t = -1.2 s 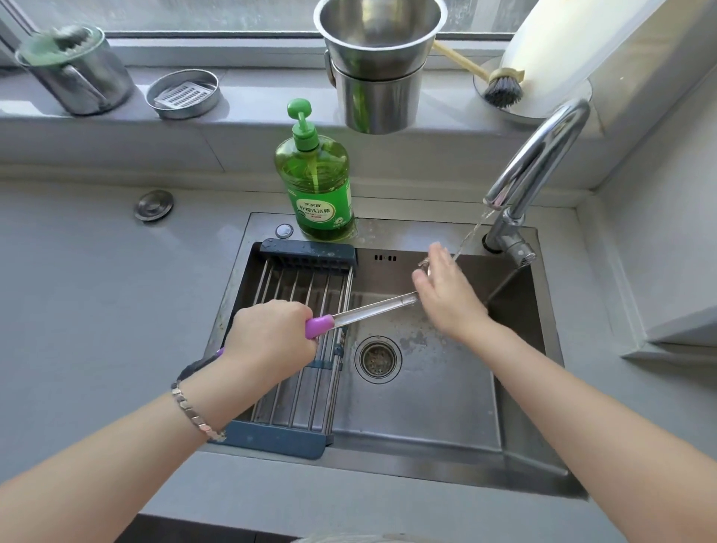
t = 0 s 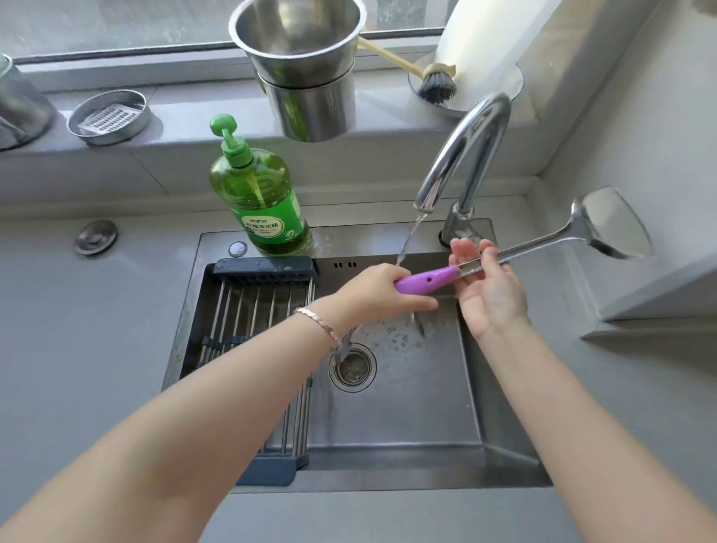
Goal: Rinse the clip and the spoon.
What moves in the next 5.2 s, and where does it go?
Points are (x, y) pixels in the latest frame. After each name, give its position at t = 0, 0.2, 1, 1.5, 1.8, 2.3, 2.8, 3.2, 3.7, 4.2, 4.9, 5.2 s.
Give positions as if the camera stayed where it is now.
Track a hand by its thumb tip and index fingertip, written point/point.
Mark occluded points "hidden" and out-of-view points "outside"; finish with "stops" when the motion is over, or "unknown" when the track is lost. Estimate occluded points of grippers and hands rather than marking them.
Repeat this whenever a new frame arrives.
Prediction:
metal spatula with purple handle: (493, 260) (493, 258) (372, 308) (320, 314) (318, 325) (326, 318) (409, 284) (460, 265) (392, 314) (383, 316) (366, 322) (399, 314)
metal tongs: (375, 313) (380, 323) (239, 318) (214, 298) (212, 305) (219, 303) (297, 288) (289, 316) (276, 358) hidden hidden hidden
left hand: (437, 303)/(411, 301) (392, 263)/(390, 299) (337, 324)/(310, 320) (269, 304)/(261, 318) (264, 318)/(257, 329) (275, 311)/(269, 323) (358, 307)/(349, 294) (427, 295)/(412, 292) (356, 341)/(352, 339) (410, 253)/(398, 269) (369, 285)/(383, 268) (432, 268)/(437, 268)
right hand: (486, 247)/(481, 245) (477, 247)/(475, 244) (386, 295)/(379, 296) (419, 345)/(415, 286) (405, 329)/(413, 273) (343, 327)/(340, 285) (390, 318)/(383, 289) (460, 261)/(453, 262) (391, 319)/(392, 315) (381, 320)/(379, 314) (431, 342)/(427, 340) (464, 319)/(456, 320)

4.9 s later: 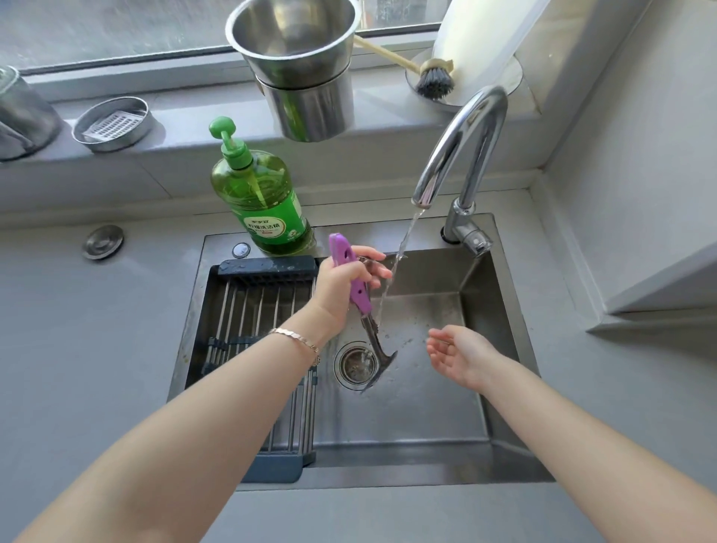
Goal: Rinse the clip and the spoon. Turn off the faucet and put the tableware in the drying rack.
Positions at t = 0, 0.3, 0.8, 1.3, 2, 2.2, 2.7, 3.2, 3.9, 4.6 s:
metal spatula with purple handle: (367, 319) (400, 310) (380, 299) (389, 327) (470, 360) (462, 360) (433, 385) (365, 369) (280, 366) (263, 375)
metal tongs: hidden hidden hidden (371, 262) (341, 382) (337, 365) (334, 322) (264, 360) (243, 389) (243, 389)
left hand: (369, 282)/(383, 265) (432, 264)/(437, 264) (395, 247)/(388, 252) (413, 276)/(394, 289) (352, 348)/(368, 335) (353, 336)/(347, 320) (337, 325)/(340, 318) (254, 388)/(259, 376) (212, 379)/(222, 346) (218, 386)/(227, 347)
right hand: (434, 338)/(430, 336) (467, 314)/(459, 316) (451, 258)/(465, 234) (386, 329)/(366, 319) (474, 376)/(476, 379) (486, 373)/(476, 360) (455, 401)/(455, 418) (368, 390)/(370, 397) (280, 392)/(275, 388) (266, 397)/(283, 399)

